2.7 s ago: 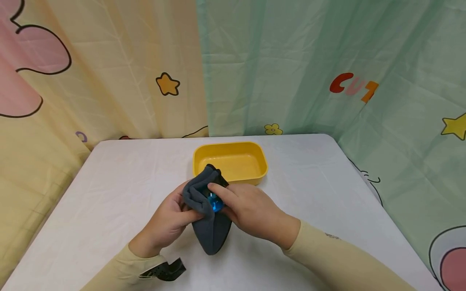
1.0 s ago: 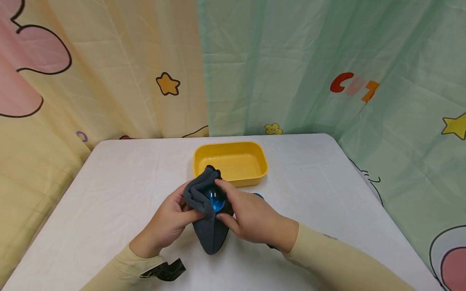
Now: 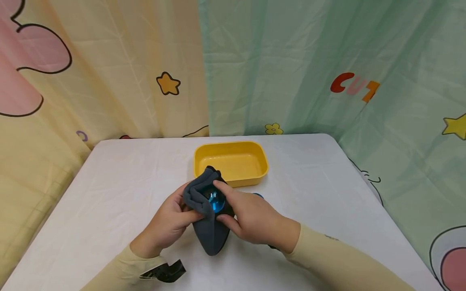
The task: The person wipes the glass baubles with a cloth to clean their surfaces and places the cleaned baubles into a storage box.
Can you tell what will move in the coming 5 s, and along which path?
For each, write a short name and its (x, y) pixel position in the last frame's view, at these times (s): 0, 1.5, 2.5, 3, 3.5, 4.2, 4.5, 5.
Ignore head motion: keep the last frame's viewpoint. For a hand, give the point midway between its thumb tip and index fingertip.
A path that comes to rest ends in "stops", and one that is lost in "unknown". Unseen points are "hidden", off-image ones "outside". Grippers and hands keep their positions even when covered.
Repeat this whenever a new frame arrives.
dark gray cloth: (205, 211) (203, 212) (200, 214) (199, 213) (200, 217) (196, 212) (197, 215) (192, 210)
teal glass bauble: (215, 200) (213, 202) (209, 202) (208, 203) (209, 204) (205, 205) (206, 201) (204, 200)
left hand: (206, 196) (201, 197) (199, 199) (198, 198) (200, 201) (194, 197) (197, 200) (193, 196)
right hand: (213, 201) (210, 202) (208, 204) (205, 205) (208, 208) (202, 204) (204, 203) (202, 200)

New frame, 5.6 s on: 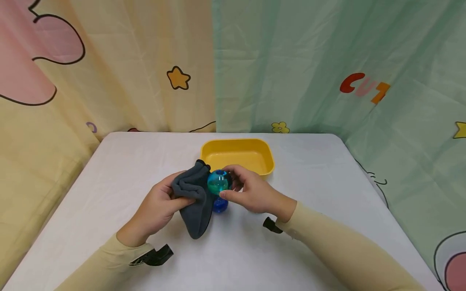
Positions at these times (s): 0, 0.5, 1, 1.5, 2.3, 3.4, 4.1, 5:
dark gray cloth: (194, 197) (191, 191) (191, 194) (192, 195) (200, 199) (205, 200) (218, 198) (217, 194)
teal glass bauble: (219, 183) (230, 157) (221, 162) (225, 165) (230, 170) stops
teal glass bauble: (265, 196) (265, 196) (265, 196) (265, 196) (262, 199) (262, 194) (239, 185) (234, 182)
dark blue glass bauble: (220, 205) (220, 205) (220, 205) (220, 205) (220, 205) (220, 205) (237, 209) (241, 209)
left hand: (194, 185) (191, 181) (194, 185) (196, 186) (204, 190) (211, 192) (225, 187) (222, 184)
right hand: (218, 184) (227, 160) (219, 164) (224, 167) (257, 202) (253, 199) (230, 189) (229, 185)

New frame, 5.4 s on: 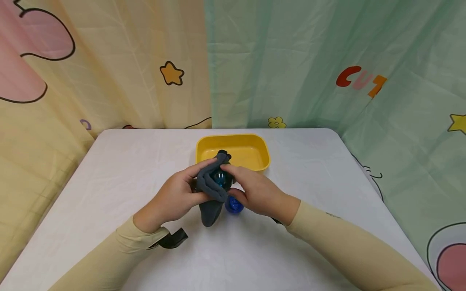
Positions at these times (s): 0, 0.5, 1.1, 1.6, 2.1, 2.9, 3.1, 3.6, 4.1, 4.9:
dark gray cloth: (211, 188) (209, 188) (210, 189) (211, 188) (212, 195) (213, 199) (214, 201) (210, 200) (209, 194) (209, 200)
teal glass bauble: (222, 179) (220, 179) (222, 179) (224, 180) (226, 188) (225, 190) (226, 193) (223, 192) (222, 186) (221, 190)
left hand: (214, 178) (214, 179) (215, 182) (216, 181) (219, 190) (221, 193) (222, 195) (216, 192) stops
right hand: (222, 181) (220, 180) (222, 180) (224, 182) (222, 189) (224, 194) (225, 194) (223, 194) (220, 188) (220, 192)

